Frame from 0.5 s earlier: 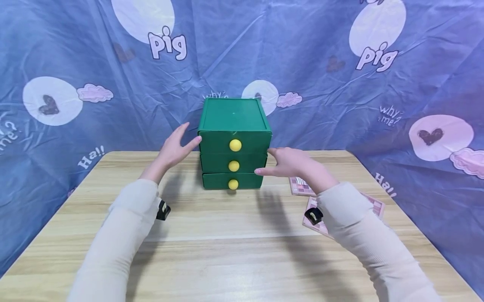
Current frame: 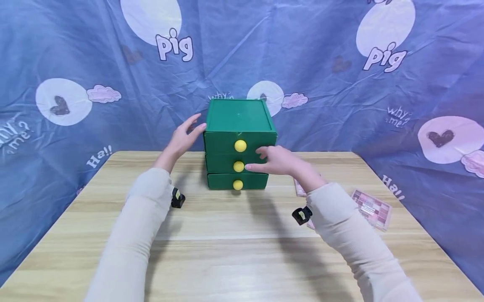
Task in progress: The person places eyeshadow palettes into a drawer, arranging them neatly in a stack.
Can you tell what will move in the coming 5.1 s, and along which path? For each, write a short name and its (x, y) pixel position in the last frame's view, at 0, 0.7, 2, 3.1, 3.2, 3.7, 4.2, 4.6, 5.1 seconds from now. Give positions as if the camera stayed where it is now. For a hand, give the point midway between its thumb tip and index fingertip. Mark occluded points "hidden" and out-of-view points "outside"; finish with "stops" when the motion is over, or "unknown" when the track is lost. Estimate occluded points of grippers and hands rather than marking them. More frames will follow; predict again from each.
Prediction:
green drawer with yellow knob: (240, 143) (240, 143) (239, 143) (241, 154) (241, 154) (242, 158) (243, 162) (243, 165) (244, 169)
right hand: (256, 160) (242, 155) (241, 148) (241, 163) (241, 164) (243, 173) (243, 181) (245, 187) (245, 195)

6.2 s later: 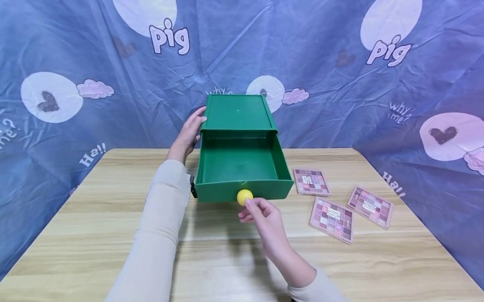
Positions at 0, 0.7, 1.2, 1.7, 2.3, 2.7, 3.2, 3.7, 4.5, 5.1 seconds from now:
pink eyeshadow palette: (332, 220) (332, 220) (332, 220) (332, 220) (332, 220) (330, 220) (328, 219) (324, 216) (323, 188) (325, 162)
right hand: (249, 205) (286, 213) (314, 216) (340, 219) (346, 222) (348, 225) (349, 226) (348, 223) (349, 193) (351, 166)

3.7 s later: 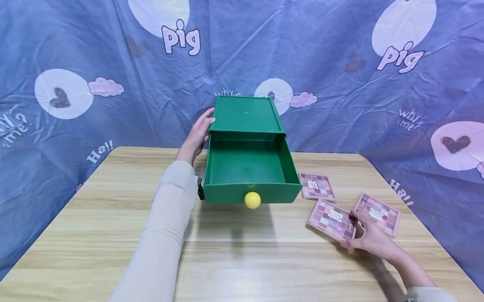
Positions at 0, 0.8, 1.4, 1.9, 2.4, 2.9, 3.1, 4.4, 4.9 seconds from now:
pink eyeshadow palette: (333, 221) (333, 193) (336, 166) (321, 148) (283, 143) (252, 151) (246, 157) (231, 171) (231, 173)
right hand: (355, 229) (357, 199) (360, 172) (347, 153) (307, 145) (275, 152) (267, 156) (250, 171) (248, 174)

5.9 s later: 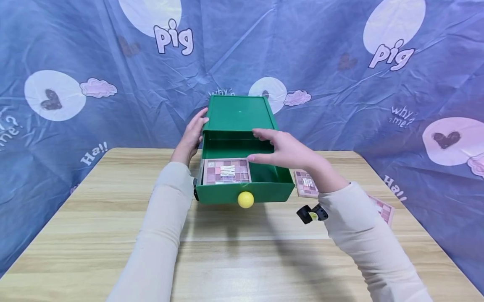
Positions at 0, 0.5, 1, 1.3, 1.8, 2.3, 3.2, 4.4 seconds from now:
right hand: (256, 143) (289, 131) (316, 143) (320, 155) (320, 174) (321, 184) (319, 194) (319, 188)

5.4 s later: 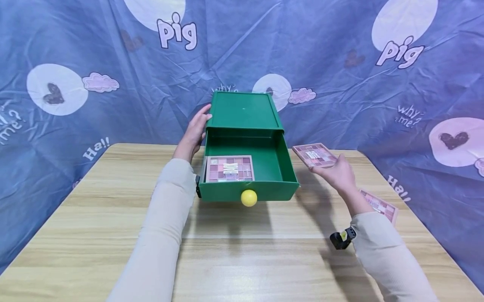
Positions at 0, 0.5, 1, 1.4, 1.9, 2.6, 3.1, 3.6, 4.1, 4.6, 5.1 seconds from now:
pink eyeshadow palette: (315, 156) (318, 138) (316, 126) (305, 120) (284, 123) (249, 142) (241, 159) (239, 163) (231, 166) stops
right hand: (330, 163) (338, 143) (336, 130) (327, 123) (307, 126) (276, 143) (266, 154) (260, 157) (253, 165) (251, 168) (252, 161)

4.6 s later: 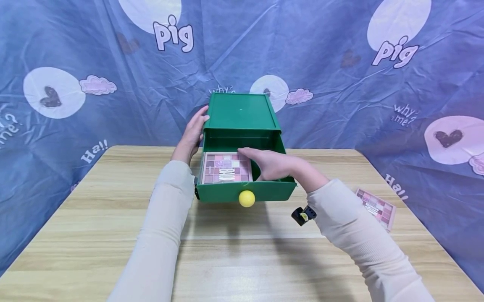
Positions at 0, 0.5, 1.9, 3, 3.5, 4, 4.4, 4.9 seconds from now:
right hand: (248, 168) (249, 162) (330, 157) (375, 193) (379, 207) (380, 215) (383, 216) (387, 221)

